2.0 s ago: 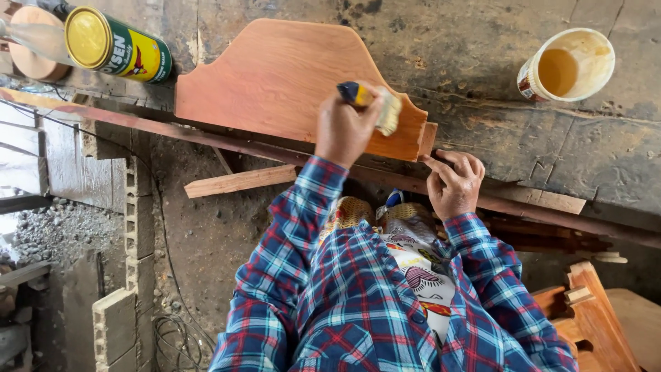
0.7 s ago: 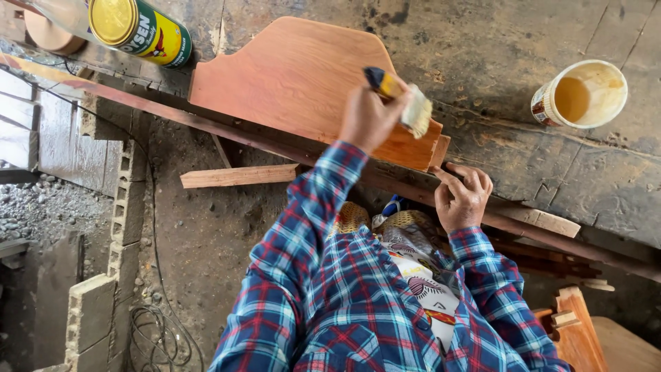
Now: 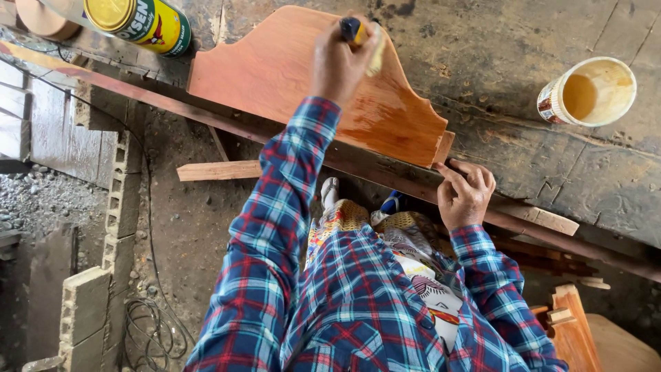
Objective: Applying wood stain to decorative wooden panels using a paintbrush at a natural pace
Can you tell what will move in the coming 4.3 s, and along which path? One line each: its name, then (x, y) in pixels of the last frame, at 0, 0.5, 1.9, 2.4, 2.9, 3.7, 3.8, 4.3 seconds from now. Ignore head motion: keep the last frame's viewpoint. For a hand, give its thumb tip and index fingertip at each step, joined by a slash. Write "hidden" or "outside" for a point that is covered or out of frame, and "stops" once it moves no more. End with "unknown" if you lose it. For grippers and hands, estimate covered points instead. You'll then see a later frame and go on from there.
paintbrush with yellow and black handle: (362, 38) (373, 65) (282, 110) (412, 128) (334, 107) (393, 127) (410, 134) (433, 103)
left hand: (379, 41)/(374, 41) (383, 66)/(378, 69) (295, 107)/(291, 106) (423, 130)/(416, 125) (348, 103)/(344, 109) (405, 127)/(404, 124) (422, 136)/(422, 130) (446, 104)/(439, 109)

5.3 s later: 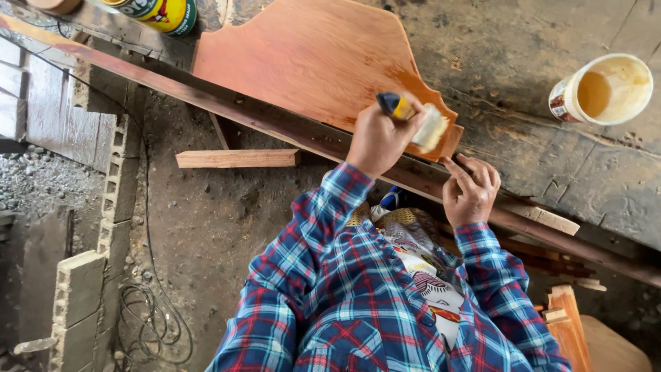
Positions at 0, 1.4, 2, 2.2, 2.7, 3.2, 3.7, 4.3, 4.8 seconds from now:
paintbrush with yellow and black handle: (411, 114) (355, 99) (306, 72) (324, 82) (317, 88) (347, 87) (304, 77) (233, 76) (279, 103)
left hand: (424, 111)/(420, 108) (366, 102)/(363, 95) (329, 80)/(328, 68) (341, 94)/(340, 82) (321, 87)/(319, 80) (355, 80)/(353, 83) (314, 73)/(313, 75) (238, 70)/(235, 72) (251, 100)/(268, 103)
right hand: (459, 177)/(445, 160) (439, 185)/(444, 164) (435, 184)/(442, 162) (434, 185)/(441, 163) (433, 184)/(442, 162) (433, 183)/(442, 163) (432, 182)/(440, 160) (461, 181)/(469, 165) (529, 117)/(631, 120)

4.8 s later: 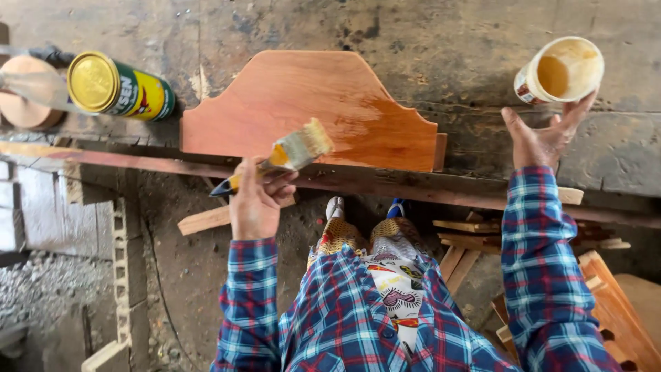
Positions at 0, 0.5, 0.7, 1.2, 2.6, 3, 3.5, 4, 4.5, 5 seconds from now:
paintbrush with yellow and black handle: (275, 159) (306, 194) (314, 194) (379, 182) (368, 279) (382, 279) (395, 310) (389, 307) (407, 309) (417, 303)
white plastic cup of wood stain: (561, 71) (563, 64) (551, 81) (452, 208) (390, 271) (398, 267) (402, 277) (403, 279) (414, 286) (417, 287)
left hand: (249, 164)/(264, 162) (298, 194)/(298, 192) (312, 192)/(310, 189) (375, 173)/(374, 171) (381, 287)/(382, 284) (397, 286)/(393, 282) (409, 318)/(408, 314) (403, 316)/(402, 310) (413, 320)/(413, 314) (410, 310)/(420, 308)
right hand: (507, 109)/(600, 89) (519, 72)/(605, 62) (510, 90)/(589, 76) (417, 228)/(466, 190) (362, 279)/(407, 260) (369, 259)/(425, 262) (378, 270)/(430, 271) (385, 270)/(431, 275) (391, 272)/(439, 283) (402, 277)/(443, 283)

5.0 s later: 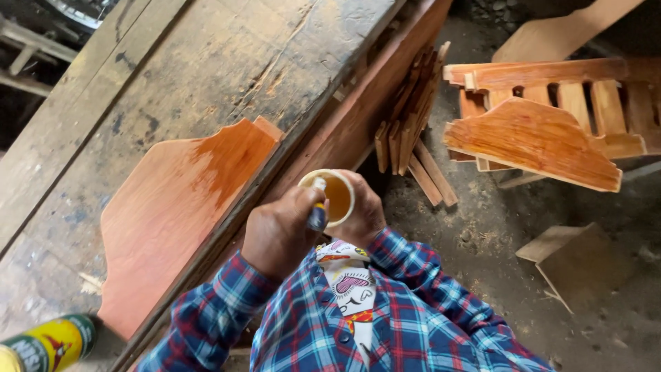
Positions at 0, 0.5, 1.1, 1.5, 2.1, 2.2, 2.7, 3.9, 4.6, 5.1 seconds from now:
paintbrush with yellow and black handle: (319, 202) (293, 168) (284, 126) (293, 131) (272, 120) (276, 124) (273, 117) (296, 106) (268, 99) (267, 90)
white plastic cup of wood stain: (327, 198) (318, 165) (304, 133) (297, 132) (305, 130) (306, 130) (300, 130) (299, 119) (297, 96) (294, 95)
left hand: (326, 212)/(322, 201) (305, 158)/(304, 156) (296, 119)/(290, 118) (293, 136)/(293, 123) (276, 110)/(277, 110) (281, 113)/(281, 114) (283, 104)/(277, 105) (302, 103)/(304, 99) (269, 94)/(265, 97) (275, 86)/(270, 88)
right hand: (324, 208)/(333, 176) (312, 177)/(315, 140) (307, 149)/(296, 104) (301, 140)/(292, 104) (309, 150)/(298, 98) (310, 151)/(299, 99) (304, 146)/(292, 100) (303, 133)/(293, 89) (300, 121)/(288, 66) (296, 119)/(286, 65)

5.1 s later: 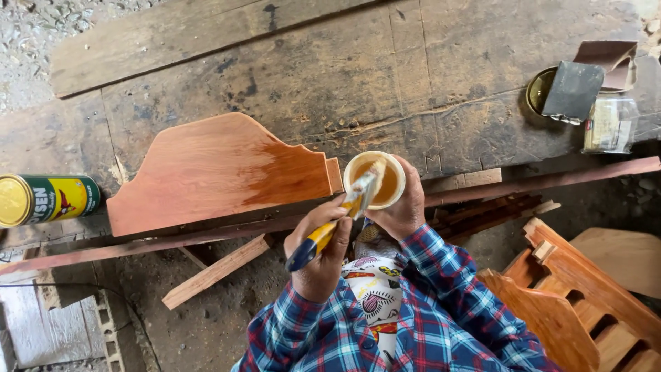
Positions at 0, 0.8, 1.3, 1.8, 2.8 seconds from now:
paintbrush with yellow and black handle: (341, 214) (298, 190) (164, 243) (187, 192) (211, 173)
white plastic cup of wood stain: (374, 181) (419, 115) (456, 83) (448, 92) (448, 92)
left hand: (350, 217)/(345, 213) (276, 198)/(284, 190) (149, 249)/(158, 243) (183, 187)/(190, 185) (216, 170)/(216, 169)
right hand: (358, 202)/(388, 160) (389, 133)/(430, 100) (423, 97)/(482, 77) (430, 129)/(487, 114) (433, 140)/(431, 135)

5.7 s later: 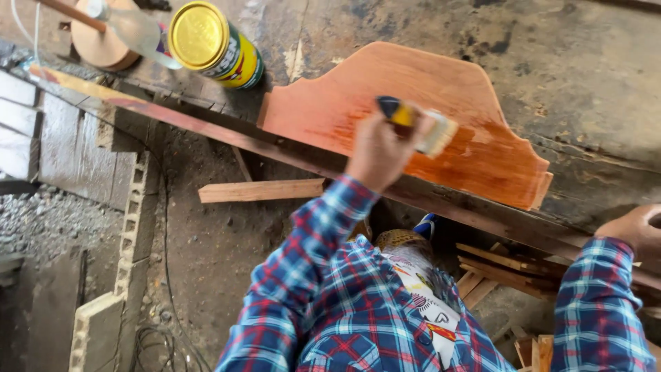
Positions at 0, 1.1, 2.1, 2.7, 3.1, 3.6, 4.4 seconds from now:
paintbrush with yellow and black handle: (415, 121) (463, 94) (374, 62) (424, 60) (471, 86) (401, 70) (356, 122)
left hand: (430, 122)/(424, 122) (477, 91)/(472, 94) (386, 57)/(375, 57) (438, 59)/(429, 59) (488, 83)/(482, 87) (415, 66)/(406, 71) (368, 117)/(364, 120)
right hand: outside/(660, 219) (657, 216)/outside (659, 215)/outside (660, 215)/outside (659, 215)/outside (655, 215)/outside (660, 209)/outside

